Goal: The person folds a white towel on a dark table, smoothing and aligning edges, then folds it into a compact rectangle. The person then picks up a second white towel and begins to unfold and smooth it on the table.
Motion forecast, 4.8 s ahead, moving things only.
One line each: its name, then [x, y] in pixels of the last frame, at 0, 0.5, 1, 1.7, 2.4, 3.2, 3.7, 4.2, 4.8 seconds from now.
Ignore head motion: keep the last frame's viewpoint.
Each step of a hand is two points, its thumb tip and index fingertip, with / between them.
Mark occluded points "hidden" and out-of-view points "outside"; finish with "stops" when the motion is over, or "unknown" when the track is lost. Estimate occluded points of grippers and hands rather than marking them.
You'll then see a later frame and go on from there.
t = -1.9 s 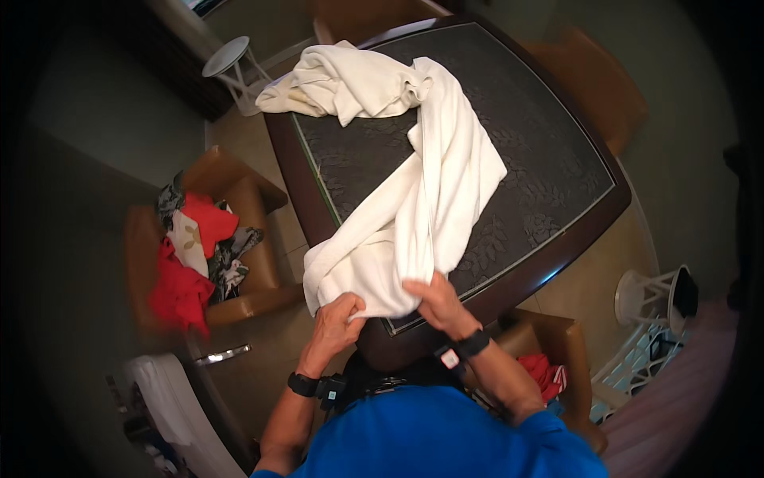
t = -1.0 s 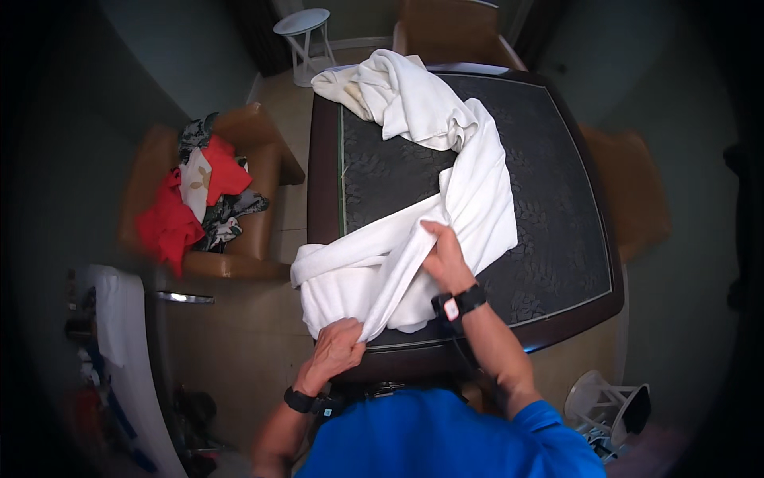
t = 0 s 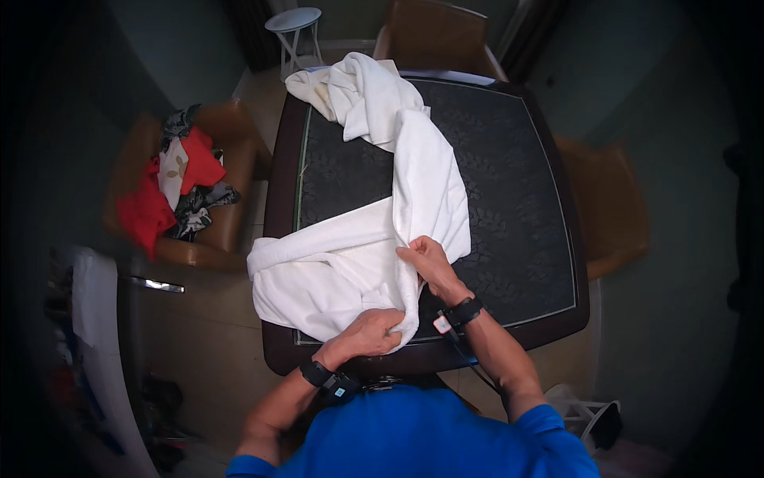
white towel: [382, 245] [391, 245] [402, 264] [388, 280] [418, 281] [413, 283] [425, 280] [484, 222] [436, 225]
left hand: [398, 333]/[397, 328] [413, 329]/[415, 302] [482, 298]/[470, 301] [483, 313]/[480, 306] [508, 321]/[507, 316] [452, 296]/[436, 290] [464, 299]/[459, 297] [464, 138]/[447, 126] [428, 244]/[414, 229]
right hand: [400, 253]/[405, 252] [438, 265]/[417, 246] [497, 302]/[496, 300] [455, 267]/[454, 265] [522, 273]/[524, 267] [525, 258]/[527, 258] [475, 304]/[472, 292] [583, 151]/[576, 148] [513, 239]/[510, 238]

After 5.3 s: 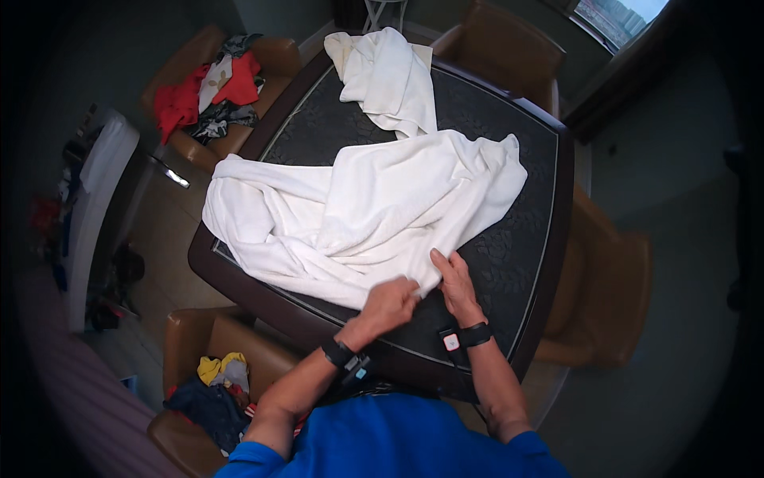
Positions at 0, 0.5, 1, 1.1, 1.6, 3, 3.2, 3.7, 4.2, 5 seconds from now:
white towel: [364, 217] [365, 229] [390, 229] [406, 237] [425, 263] [428, 267] [434, 276] [370, 247] [366, 248] [330, 229]
left hand: [416, 298]/[414, 292] [416, 350]/[417, 326] [428, 337]/[426, 337] [428, 346]/[427, 346] [409, 378]/[411, 373] [453, 378]/[454, 372] [445, 359]/[445, 349] [344, 295]/[338, 278] [313, 308]/[322, 290] [251, 251]/[252, 240]
right hand: [434, 252]/[428, 249] [479, 238]/[479, 231] [559, 238]/[544, 227] [577, 261]/[562, 248] [521, 370]/[513, 362] [575, 314]/[580, 313] [564, 311]/[567, 309] [419, 274]/[420, 271] [344, 287]/[347, 283] [289, 277]/[296, 261]

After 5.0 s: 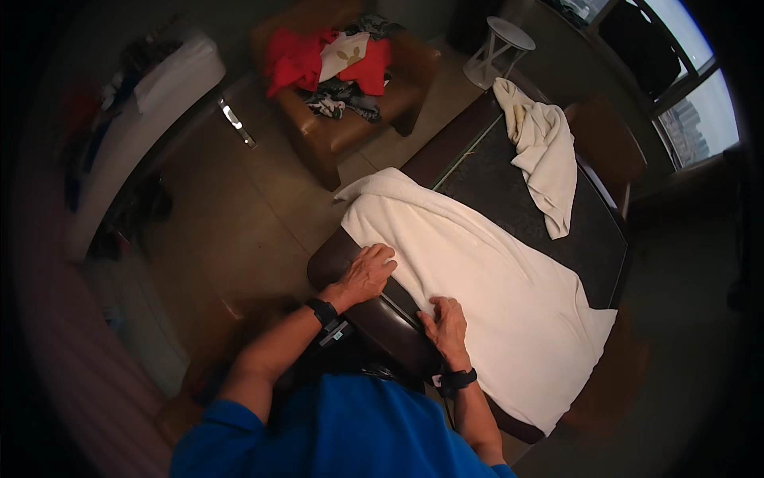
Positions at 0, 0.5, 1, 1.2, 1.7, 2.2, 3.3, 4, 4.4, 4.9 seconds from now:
white towel: [483, 287] [470, 290] [476, 284] [479, 284] [482, 296] [467, 274] [462, 296] [496, 247] [502, 238] [498, 262]
left hand: [384, 276]/[391, 267] [361, 276]/[364, 276] [391, 224]/[403, 194] [395, 220]/[404, 203] [395, 203]/[396, 195] [427, 157]/[428, 156] [450, 141]/[454, 136] [466, 139]/[465, 141] [482, 124]/[480, 118] [478, 136]/[480, 139]
right hand: [420, 314]/[434, 302] [377, 303]/[384, 281] [382, 284]/[383, 274] [374, 281]/[376, 274] [357, 282]/[360, 276] [346, 334]/[346, 333] [310, 343]/[310, 352] [431, 175]/[432, 180] stops

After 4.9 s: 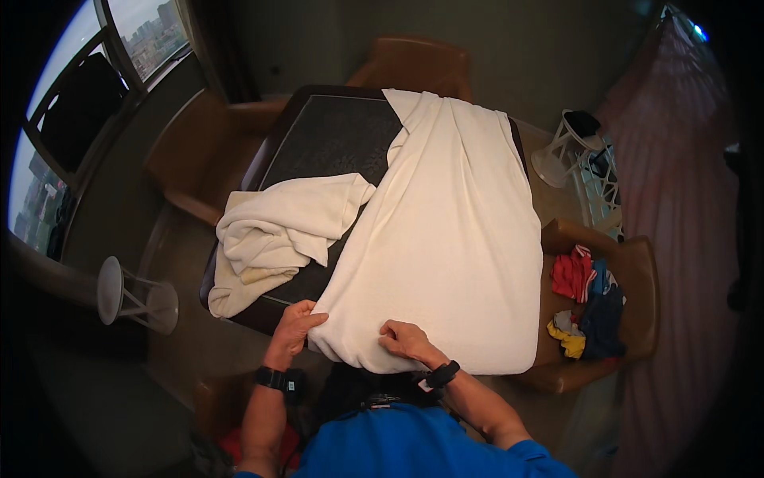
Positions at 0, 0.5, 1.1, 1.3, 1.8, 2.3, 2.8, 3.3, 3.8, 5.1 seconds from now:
white towel: [442, 239] [427, 237] [427, 243] [443, 247] [459, 259] [463, 250] [462, 234] [464, 232] [454, 224] [439, 197]
left hand: [326, 316]/[324, 311] [310, 323]/[304, 319] [292, 298]/[292, 288] [304, 297]/[303, 285] [446, 340]/[449, 325] [497, 333]/[505, 313] [513, 314]/[512, 292] [514, 312]/[510, 291] [522, 286]/[515, 273] [508, 215]/[502, 210]
right hand: [381, 339]/[384, 334] [386, 332]/[393, 333] [384, 328]/[389, 329] [411, 335]/[412, 335] [517, 356]/[514, 354] [521, 347]/[516, 346] [530, 258]/[531, 251] [537, 243]/[539, 244] [528, 204]/[526, 205] [510, 141]/[511, 141]

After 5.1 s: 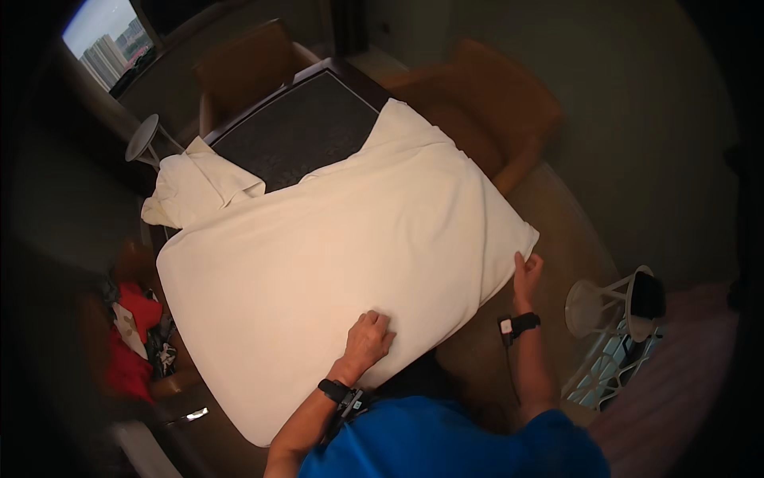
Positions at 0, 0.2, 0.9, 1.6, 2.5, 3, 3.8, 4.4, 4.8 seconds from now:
white towel: [340, 257] [351, 251] [353, 249] [385, 236] [379, 218] [385, 215] [372, 220] [379, 214] [380, 198]
left hand: [389, 338]/[384, 328] [413, 312]/[409, 301] [456, 281]/[452, 266] [491, 242]/[482, 219] [468, 212]/[461, 215] [471, 208]/[462, 210] [474, 209]/[461, 207] [476, 201]/[460, 197] [475, 202]/[462, 199]
right hand: [514, 257]/[522, 257] [518, 239]/[523, 240] [531, 245]/[533, 245] [508, 233]/[509, 243] [411, 135]/[414, 134] [422, 119]/[420, 120] [412, 117]/[411, 116] [379, 110]/[374, 105] [361, 79]/[364, 80]

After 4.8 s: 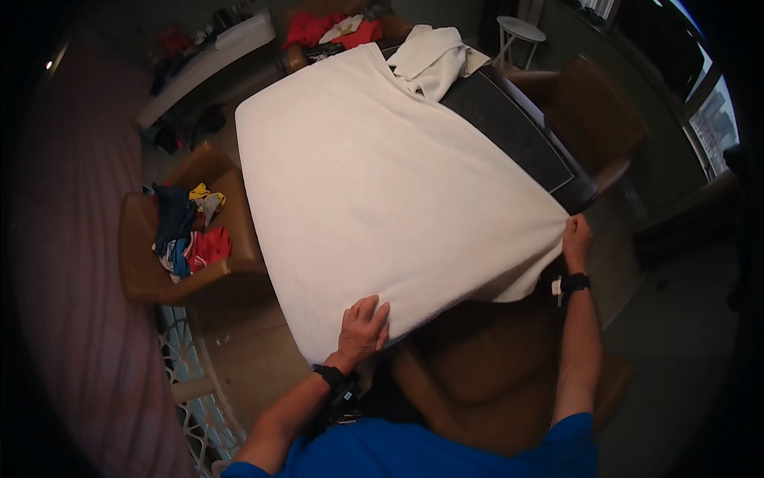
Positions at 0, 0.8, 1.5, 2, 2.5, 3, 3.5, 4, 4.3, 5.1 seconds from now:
white towel: [382, 197] [331, 206] [315, 208] [322, 214] [304, 233] [310, 233] [293, 242] [274, 234] [306, 211] [280, 236]
left hand: [383, 324]/[385, 305] [351, 314]/[338, 293] [333, 326]/[341, 320] [327, 330]/[343, 330] [305, 354]/[315, 344] [293, 355]/[307, 345] [270, 362]/[285, 350] [265, 305]/[264, 274] [282, 313]/[288, 304] [233, 317]/[233, 314]
right hand: [565, 216]/[565, 222] [487, 282]/[494, 272] [397, 342]/[427, 323] [370, 357]/[377, 349] [306, 379]/[321, 366] [292, 372]/[308, 361] [291, 391]/[288, 380] [325, 373]/[316, 368] [321, 368]/[314, 366] [283, 416]/[290, 407]

